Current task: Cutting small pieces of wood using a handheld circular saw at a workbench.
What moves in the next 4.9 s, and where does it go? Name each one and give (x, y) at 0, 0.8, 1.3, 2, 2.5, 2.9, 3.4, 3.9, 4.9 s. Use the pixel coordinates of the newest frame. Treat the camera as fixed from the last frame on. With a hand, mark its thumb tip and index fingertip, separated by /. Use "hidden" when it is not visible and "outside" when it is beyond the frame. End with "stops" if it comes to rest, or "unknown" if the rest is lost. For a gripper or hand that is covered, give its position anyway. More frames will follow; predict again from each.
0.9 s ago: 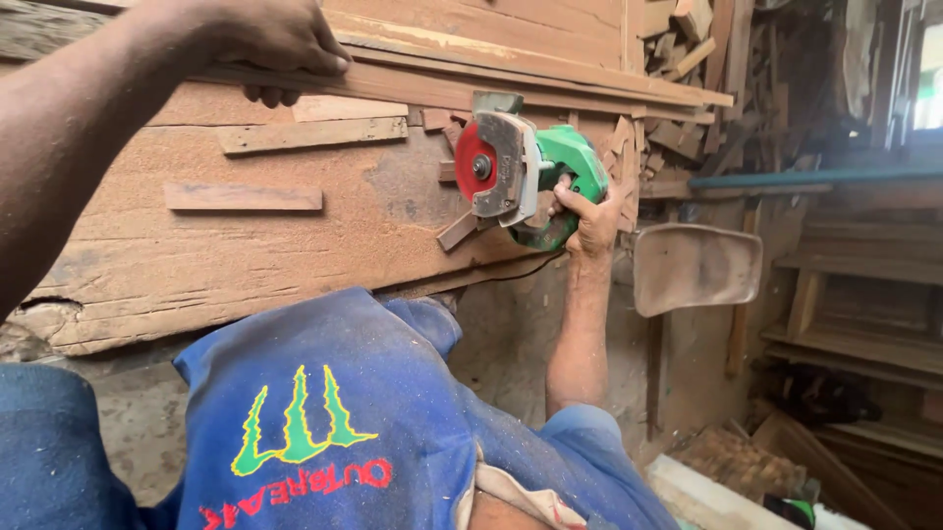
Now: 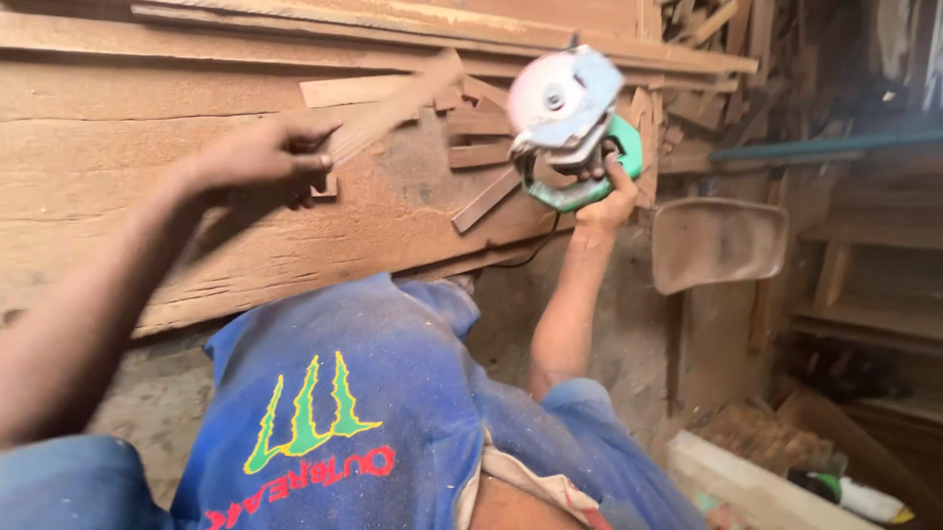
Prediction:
green circular saw with red blade: (572, 130) (596, 202) (603, 194) (600, 190) (603, 185) (607, 181) (607, 180) (613, 190) (566, 140)
long thin wooden strip: (332, 150) (399, 165) (579, 163) (605, 155) (601, 155) (583, 149) (566, 153) (529, 143) (415, 43)
left hand: (336, 167)/(352, 151) (333, 211)/(346, 211) (552, 154)/(531, 179) (582, 149)/(564, 161) (563, 155)/(558, 148) (532, 162)/(535, 147) (517, 168)/(521, 149) (449, 154)/(456, 140) (388, 23)/(374, 36)
right hand: (614, 159)/(613, 147) (600, 237)/(601, 227) (599, 231)/(597, 224) (591, 225)/(590, 225) (594, 220)/(591, 222) (601, 217)/(596, 218) (601, 215)/(599, 217) (605, 224)/(603, 224) (606, 157)/(621, 122)

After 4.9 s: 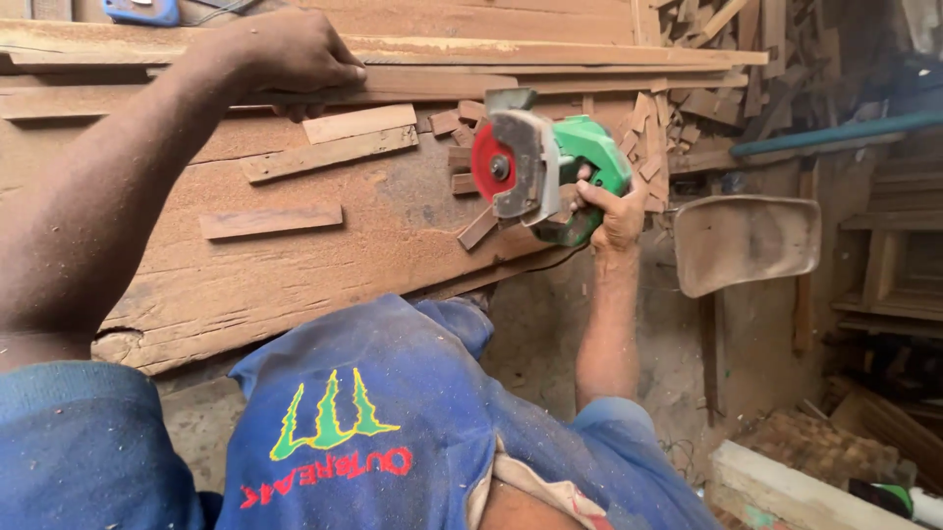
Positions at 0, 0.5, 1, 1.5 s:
green circular saw with red blade: (542, 169) (535, 159) (566, 133) (639, 54)
long thin wooden strip: (386, 88) (367, 107) (328, 199) (272, 250)
left hand: (357, 72)/(347, 84) (373, 87)/(356, 103) (324, 206)/(323, 199) (216, 273)/(219, 254)
right hand: (582, 183)/(595, 149) (574, 168)/(589, 132) (615, 141)/(620, 123) (682, 67)/(676, 60)

